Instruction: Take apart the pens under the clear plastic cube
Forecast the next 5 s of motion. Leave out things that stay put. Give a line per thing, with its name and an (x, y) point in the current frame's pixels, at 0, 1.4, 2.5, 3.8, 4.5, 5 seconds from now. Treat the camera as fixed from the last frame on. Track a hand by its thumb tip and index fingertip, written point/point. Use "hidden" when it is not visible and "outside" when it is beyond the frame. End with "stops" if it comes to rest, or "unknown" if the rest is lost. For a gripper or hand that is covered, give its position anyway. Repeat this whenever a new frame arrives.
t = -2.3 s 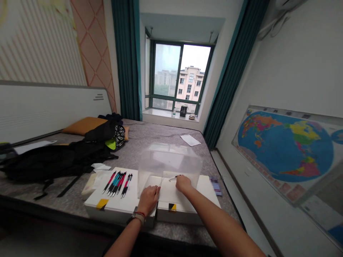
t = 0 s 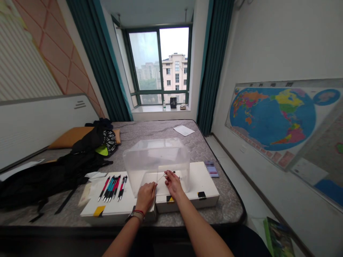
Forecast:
thin pen ink refill: (160, 178) (157, 178) (154, 175) stops
right hand: (168, 173)/(168, 172) (164, 175)/(164, 175) (170, 170)/(170, 169) (176, 174)/(176, 174) (175, 174)/(174, 175) (151, 189)/(148, 188)

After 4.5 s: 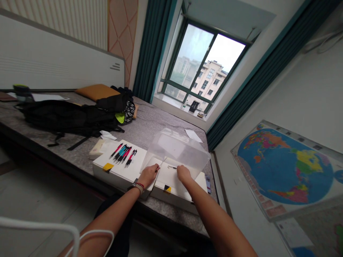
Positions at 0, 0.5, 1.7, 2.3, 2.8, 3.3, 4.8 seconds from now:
right hand: (180, 171)/(178, 171) (158, 172)/(155, 171) (159, 171)/(157, 172) (160, 172)/(159, 172) (160, 173)/(160, 172) (163, 170)/(161, 175) (164, 169)/(162, 173)

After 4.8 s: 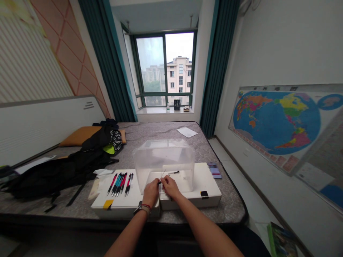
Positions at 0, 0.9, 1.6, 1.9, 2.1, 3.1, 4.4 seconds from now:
black pen grip section: (161, 185) (161, 184) (168, 174) (174, 172) (174, 172) (171, 174) (169, 179)
left hand: (158, 183)/(160, 183) (157, 184)/(160, 183) (159, 181)/(159, 183) (160, 182)/(160, 183) (160, 182)/(161, 183) (161, 183)/(162, 183) (159, 183)/(160, 174)
right hand: (162, 178)/(162, 184) (161, 180)/(163, 186) (170, 173)/(171, 173) (177, 169)/(178, 171) (178, 170)/(177, 170) (174, 172)/(173, 172) (168, 179)/(171, 178)

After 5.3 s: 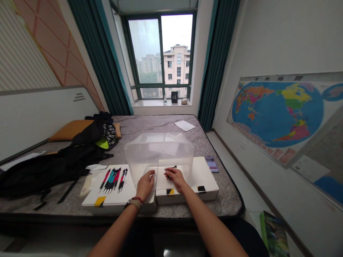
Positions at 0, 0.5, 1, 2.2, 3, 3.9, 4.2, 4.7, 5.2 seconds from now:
clear pen barrel with black end: (171, 167) (172, 166) (163, 161) (156, 159) (160, 160) (163, 164) (161, 163) (158, 164) (153, 166)
black pen grip section: (167, 176) (169, 173) (168, 173) (169, 172) (170, 173) (176, 163) (174, 162) (170, 159) (168, 160)
left hand: (153, 176)/(155, 169) (167, 171)/(168, 171) (161, 164)/(161, 164) (156, 167)/(157, 165) (164, 170)/(166, 167) (166, 172)/(168, 170) (165, 172)/(167, 170) stops
right hand: (165, 173)/(164, 171) (168, 170)/(167, 168) (167, 170)/(167, 169) (171, 167)/(172, 167) (172, 167)/(174, 165) (175, 148)/(176, 159) unknown

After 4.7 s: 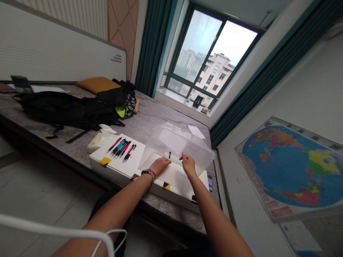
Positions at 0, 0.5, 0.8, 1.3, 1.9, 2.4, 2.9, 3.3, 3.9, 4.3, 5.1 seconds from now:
black pen grip section: (181, 158) (177, 157) (175, 162) (171, 172) (166, 185) (165, 185) hidden hidden hidden hidden (179, 181)
right hand: (183, 152)/(180, 160) (177, 153)/(176, 159) (177, 166)/(178, 167) (174, 183)/(172, 190) (168, 183)/(168, 181) (166, 183)/(167, 183) (177, 166)/(177, 164) (180, 168)/(179, 166) (178, 167)/(178, 166) (179, 164)/(179, 164) (177, 164)/(175, 165)

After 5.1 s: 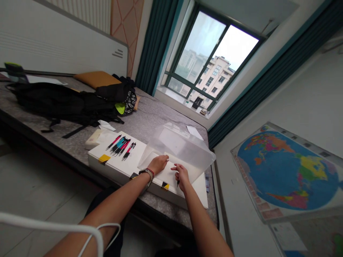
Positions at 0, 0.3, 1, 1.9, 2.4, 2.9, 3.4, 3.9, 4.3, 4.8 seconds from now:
right hand: (177, 164)/(174, 165) (172, 169)/(171, 169) (175, 166)/(176, 166) (170, 160)/(170, 160) (180, 169)/(179, 165) (178, 168)/(178, 165) (170, 159)/(169, 159) unknown

